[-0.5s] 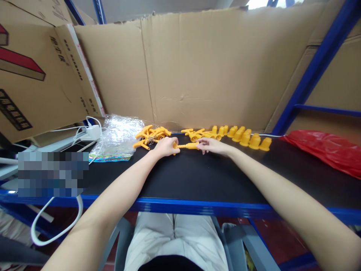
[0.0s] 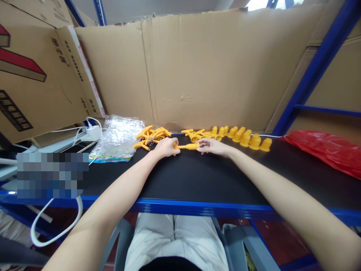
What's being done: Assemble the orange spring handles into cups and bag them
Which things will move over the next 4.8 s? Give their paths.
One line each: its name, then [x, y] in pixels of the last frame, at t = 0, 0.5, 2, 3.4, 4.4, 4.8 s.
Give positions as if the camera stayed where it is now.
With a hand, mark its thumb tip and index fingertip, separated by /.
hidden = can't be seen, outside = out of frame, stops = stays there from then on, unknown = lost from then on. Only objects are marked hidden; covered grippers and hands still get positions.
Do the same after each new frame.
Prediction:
orange T-handle corkscrew: [179, 147] [180, 146] [183, 135] [185, 131] stops
orange plastic cup sleeve: [193, 147] [194, 146] [197, 136] hidden [182, 137] [182, 137]
left hand: [178, 150]/[177, 146] [178, 150]/[177, 146] [177, 141]/[176, 132] [173, 143]/[174, 141] [165, 146]/[169, 139] [162, 143]/[165, 137]
right hand: [197, 150]/[195, 145] [197, 143]/[197, 150] [203, 140]/[202, 135] [180, 135]/[185, 134] [226, 132]/[223, 125] [228, 133]/[224, 131]

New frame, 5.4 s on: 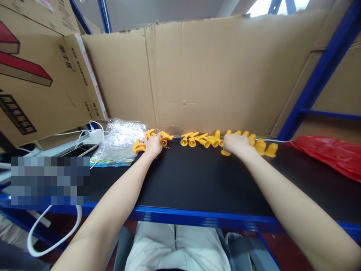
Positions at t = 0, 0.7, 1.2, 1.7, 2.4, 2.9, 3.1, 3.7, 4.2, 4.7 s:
orange T-handle corkscrew: hidden hidden hidden hidden [168, 137] [172, 139] [179, 146] [179, 146] [179, 146] [184, 149]
orange plastic cup sleeve: [216, 143] [202, 151] [202, 150] [202, 151] [202, 151] [202, 151] [202, 150] [202, 150] [202, 151] [210, 147]
left hand: [159, 143]/[163, 138] [165, 146]/[169, 145] [151, 146]/[149, 143] [152, 143]/[150, 138] [154, 141]/[153, 136] [157, 141]/[151, 139] [153, 140]/[149, 139] [152, 130]/[150, 131] [178, 139]/[175, 141] [184, 151]/[183, 152]

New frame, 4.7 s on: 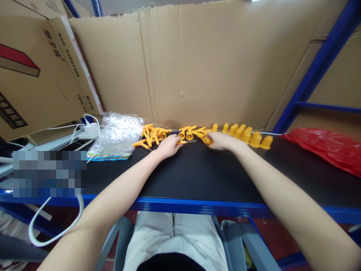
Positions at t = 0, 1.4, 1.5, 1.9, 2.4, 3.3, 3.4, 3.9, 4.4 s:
orange plastic cup sleeve: [207, 140] [195, 144] stops
right hand: [211, 146]/[208, 142] [196, 148]/[193, 143] [196, 144]/[194, 143] [200, 143]/[198, 142] [200, 147]/[196, 142] [198, 147]/[199, 139] [198, 147]/[199, 138] [197, 144]/[198, 143] [198, 134]/[201, 148]

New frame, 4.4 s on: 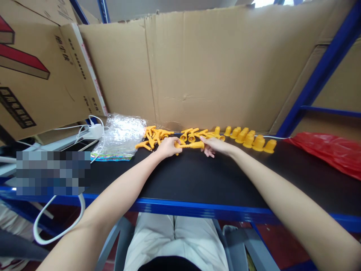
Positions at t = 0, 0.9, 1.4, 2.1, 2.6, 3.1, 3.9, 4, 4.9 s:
orange T-handle corkscrew: [181, 146] [180, 146] [181, 146] [180, 145] [180, 146] [180, 146] [180, 146] [180, 146] [191, 130]
orange plastic cup sleeve: [197, 145] [195, 145] [195, 146] [194, 146] [194, 146] [193, 145] [193, 146] [193, 146] [207, 130]
left hand: [180, 150]/[180, 146] [180, 149]/[179, 145] [180, 149]/[179, 145] [179, 149]/[178, 145] [179, 149]/[178, 144] [179, 149]/[178, 144] [180, 149]/[178, 144] [180, 148]/[178, 144] [179, 143]/[178, 128]
right hand: [200, 136]/[203, 150] [199, 151]/[198, 145] [198, 144]/[201, 151] [197, 146]/[197, 147] [196, 143]/[201, 150] [198, 150]/[196, 143] [198, 148]/[196, 144] [197, 148]/[197, 145] [208, 135]/[210, 130]

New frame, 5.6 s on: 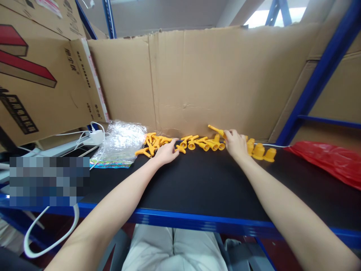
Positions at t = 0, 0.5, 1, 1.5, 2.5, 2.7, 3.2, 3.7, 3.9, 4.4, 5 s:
orange T-handle corkscrew: [214, 129] [217, 133] [216, 136] [215, 140] stops
orange plastic cup sleeve: [224, 134] [225, 140] [220, 146] [218, 148] [217, 147] [217, 147] [215, 145] hidden hidden hidden hidden
left hand: [178, 151]/[179, 141] [179, 152]/[180, 141] [179, 152]/[180, 142] [178, 153]/[180, 149] [179, 155]/[179, 152] [179, 155]/[180, 152] [179, 155]/[179, 152] [179, 155]/[180, 151] [179, 155]/[180, 151] [178, 149]/[180, 143] [189, 148]/[190, 148]
right hand: [228, 139]/[222, 132] [229, 143]/[223, 139] [219, 149]/[216, 143] [215, 148]/[214, 143] [219, 148]/[215, 142] [219, 147]/[219, 142] [217, 146]/[215, 146] [210, 151]/[209, 148] [207, 149]/[206, 143] [208, 147]/[209, 147] [208, 147]/[210, 148]

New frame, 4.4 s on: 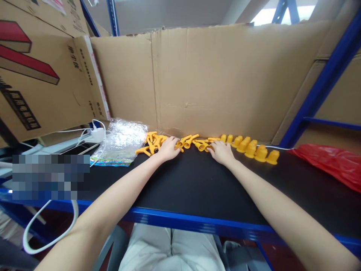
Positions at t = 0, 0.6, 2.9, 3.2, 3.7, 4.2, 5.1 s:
orange T-handle corkscrew: [179, 147] hidden [175, 150] [178, 151] [182, 155] [183, 153] [183, 152]
orange plastic cup sleeve: [272, 157] [272, 157] [261, 162] [232, 158] [203, 154] [209, 157] [199, 154]
left hand: [179, 148]/[181, 143] [190, 148]/[191, 148] [171, 154]/[176, 153] [179, 157]/[180, 152] [177, 153]/[180, 150] [176, 153]/[180, 149] [181, 150]/[182, 148]
right hand: [209, 148]/[210, 148] [209, 148]/[211, 148] [259, 155]/[257, 156] [227, 157]/[230, 158] [200, 159]/[201, 156] [211, 160]/[206, 156] [198, 157]/[195, 152]

